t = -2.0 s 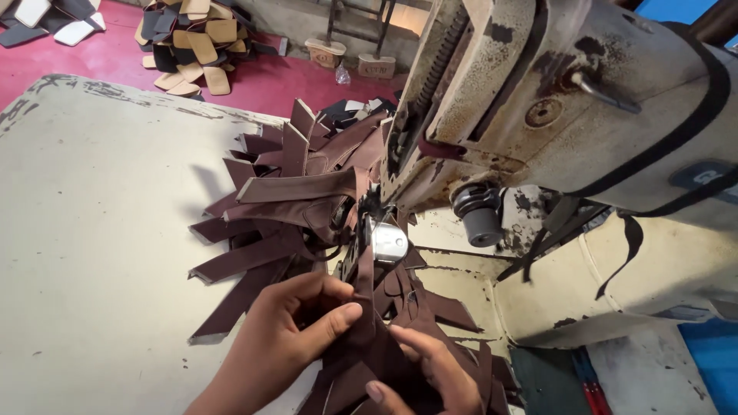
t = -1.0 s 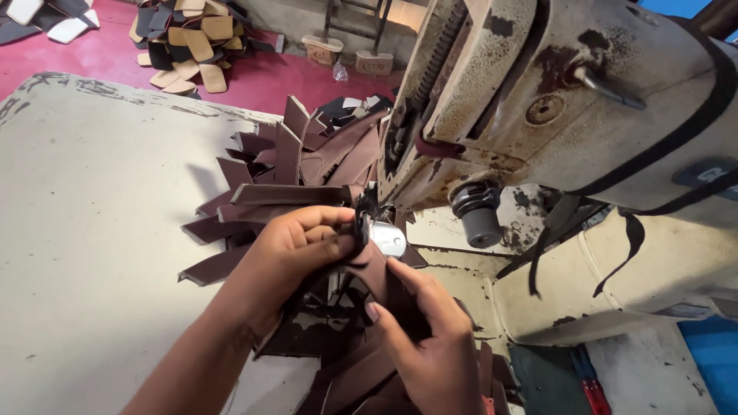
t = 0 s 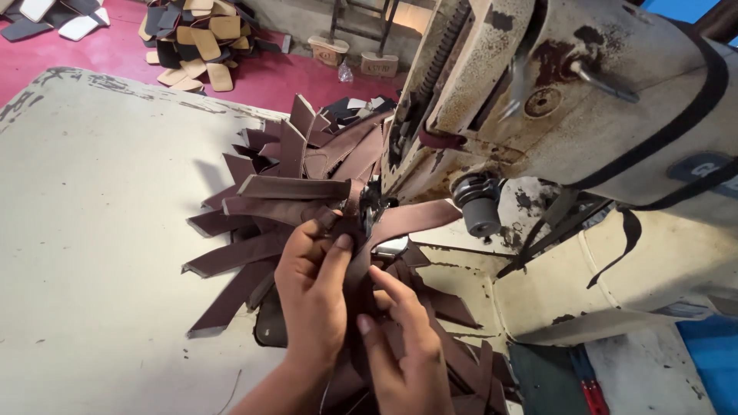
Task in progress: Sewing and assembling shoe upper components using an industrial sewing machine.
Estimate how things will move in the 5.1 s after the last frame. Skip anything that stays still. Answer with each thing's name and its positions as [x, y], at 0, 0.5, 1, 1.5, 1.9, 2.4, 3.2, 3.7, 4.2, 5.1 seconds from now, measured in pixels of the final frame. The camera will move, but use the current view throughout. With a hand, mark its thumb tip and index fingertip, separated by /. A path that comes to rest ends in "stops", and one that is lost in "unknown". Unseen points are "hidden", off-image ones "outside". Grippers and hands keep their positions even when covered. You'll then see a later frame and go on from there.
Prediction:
brown Y-shaped sandal strap: [361, 247] [365, 248] [357, 232] [350, 237] [348, 232] [352, 192] [297, 164] stops
brown Y-shaped sandal strap: hidden hidden hidden hidden hidden hidden [424, 379] [432, 400] [406, 370] [353, 328]
left hand: [344, 246]/[344, 224] [343, 237]/[337, 245] [329, 237]/[325, 255] [348, 272]/[346, 282] [358, 278]/[356, 286] [354, 307]/[354, 275] [329, 307]/[336, 246] [332, 299]/[330, 256] [390, 384]/[397, 352] [355, 262]/[359, 283]
right hand: [366, 330]/[372, 277] [405, 311]/[385, 266] [419, 270]/[386, 239] [392, 232]/[390, 215] [374, 301]/[364, 245] [377, 283]/[368, 233] [445, 379]/[466, 369] outside/[443, 387] [412, 399]/[408, 352] [352, 370]/[367, 308]

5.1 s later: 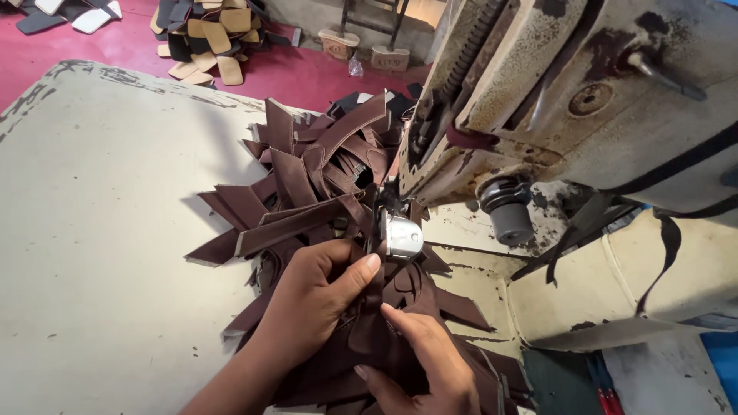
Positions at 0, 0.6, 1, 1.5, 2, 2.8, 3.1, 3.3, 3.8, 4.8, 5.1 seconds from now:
brown Y-shaped sandal strap: [369, 334] [379, 290] [378, 266] [376, 240] [370, 245] [376, 247] [372, 243] [367, 234] [358, 235] [363, 191] [342, 184]
left hand: [372, 266]/[376, 288] [364, 286]/[372, 268] [359, 255]/[369, 232] [363, 223]/[385, 219] [362, 244]/[366, 214] [344, 236]/[344, 238] [339, 238]/[332, 249] [338, 239]/[331, 256] [357, 278]/[348, 288] [370, 337]/[365, 279] [359, 296]/[356, 245]
right hand: [367, 377]/[384, 313] [398, 354]/[412, 299] [390, 328]/[407, 277] [392, 292]/[404, 247] [378, 320]/[391, 269] [419, 309]/[402, 263] [427, 291]/[400, 255] [428, 275]/[398, 246] [421, 224]/[414, 217] [400, 296]/[384, 246] [400, 300]/[385, 242]

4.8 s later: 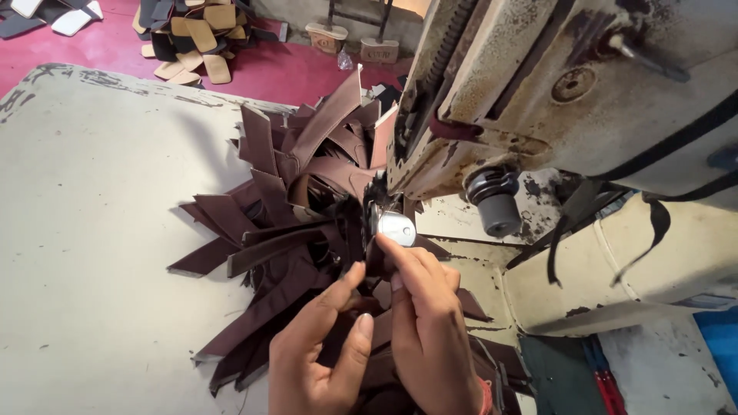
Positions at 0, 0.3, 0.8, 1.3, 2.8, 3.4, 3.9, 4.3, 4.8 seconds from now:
brown Y-shaped sandal strap: [355, 184] [333, 178] [315, 166] [315, 166] [315, 166] [315, 166] [315, 166] [315, 166] hidden
brown Y-shaped sandal strap: hidden hidden [419, 360] [399, 365] [366, 264] [361, 233] [358, 238] [363, 242] [354, 227]
left hand: [364, 332]/[358, 274] [353, 291]/[347, 240] [355, 366]/[356, 351] [401, 338]/[380, 364] [351, 260]/[360, 220] [351, 218]/[367, 213] [352, 241]/[349, 208] [349, 242]/[342, 215] [331, 228]/[328, 239]
right hand: [394, 290]/[376, 239] [394, 294]/[377, 235] [394, 409]/[415, 378] [417, 405]/[416, 376] [390, 334]/[402, 283] [385, 294]/[392, 245] [380, 297]/[382, 254] [388, 310]/[381, 258] [422, 270]/[386, 237]

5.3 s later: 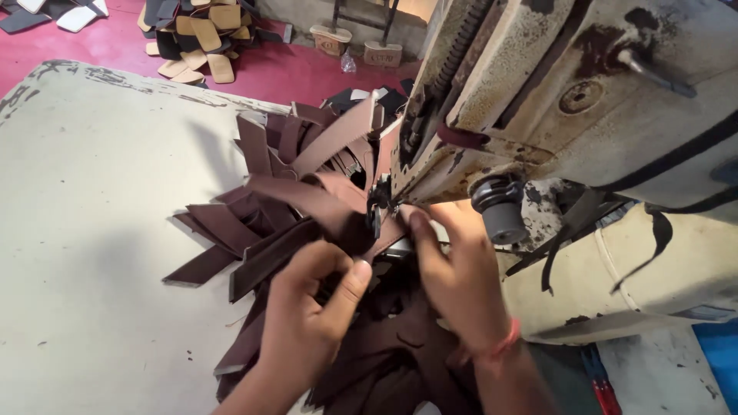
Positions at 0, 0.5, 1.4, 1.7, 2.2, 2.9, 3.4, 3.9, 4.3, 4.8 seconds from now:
brown Y-shaped sandal strap: [359, 234] [366, 230] [360, 172] stops
brown Y-shaped sandal strap: hidden hidden [424, 345] [419, 364] [365, 337] [373, 317] [374, 263] [372, 237] [376, 236] [384, 244]
left hand: [361, 274]/[351, 280] [378, 284]/[374, 288] [368, 285]/[364, 244] [402, 326]/[402, 327] [372, 257]/[365, 299] [360, 303]/[363, 280] [357, 255]/[365, 227] [361, 220]/[382, 215] [360, 239]/[363, 214] [358, 243]/[342, 233]
right hand: [413, 223]/[410, 211] [393, 296]/[383, 242] [419, 374]/[443, 333] [403, 397]/[425, 357] [376, 382]/[384, 337] [384, 377]/[401, 316] [389, 332]/[404, 277] [385, 293]/[398, 247] [410, 253]/[405, 215] [405, 312]/[396, 262]

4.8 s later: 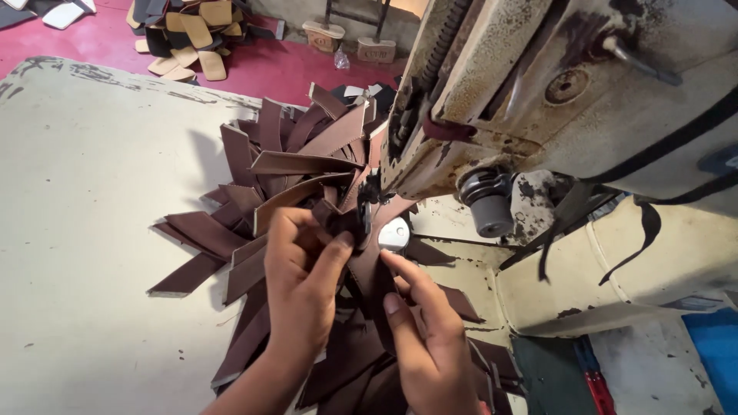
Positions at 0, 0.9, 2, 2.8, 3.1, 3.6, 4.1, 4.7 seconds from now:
brown Y-shaped sandal strap: [368, 243] [338, 230] [295, 220] stops
brown Y-shaped sandal strap: hidden hidden hidden [416, 382] [415, 385] outside [356, 357] [357, 328]
left hand: [345, 242]/[329, 232] [349, 277]/[339, 284] [347, 295]/[346, 257] [376, 410]/[374, 383] outside/[383, 395] outside [358, 279]/[361, 326] [352, 296]/[353, 303]
right hand: [393, 310]/[384, 261] [387, 257]/[377, 233] [373, 385]/[386, 331] [407, 406]/[441, 370] outside/[443, 375] outside/[441, 412] [382, 401]/[385, 364] [367, 387]/[388, 331]

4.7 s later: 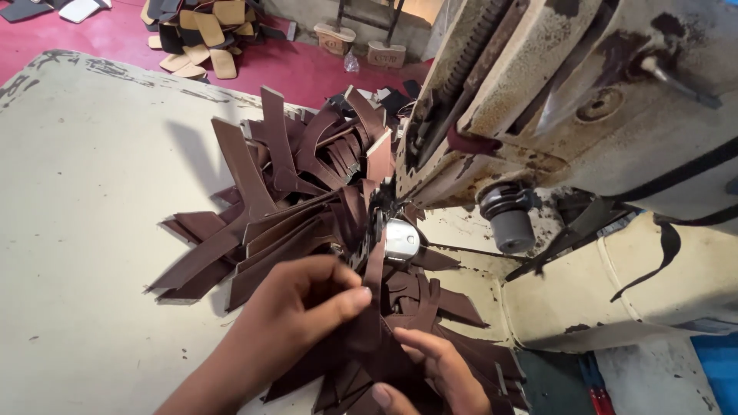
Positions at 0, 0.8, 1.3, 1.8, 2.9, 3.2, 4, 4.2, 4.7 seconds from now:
brown Y-shaped sandal strap: [367, 334] [375, 267] [369, 239] [373, 243] [359, 227] [352, 227] [361, 225] [355, 203] [323, 216]
left hand: [364, 303]/[364, 309] [356, 261]/[367, 223] [358, 219]/[375, 221] [359, 244]/[354, 220] [336, 246]/[323, 261] [342, 263]/[335, 279] [369, 296]/[367, 283] [361, 311]/[364, 292] [354, 273]/[362, 251]
right hand: [376, 394]/[398, 337] [385, 336]/[404, 280] [379, 296]/[396, 242] [375, 312]/[383, 265] [433, 254]/[396, 227] [428, 229]/[420, 210] [390, 300]/[378, 244] [388, 294]/[376, 244] [389, 360]/[398, 323]

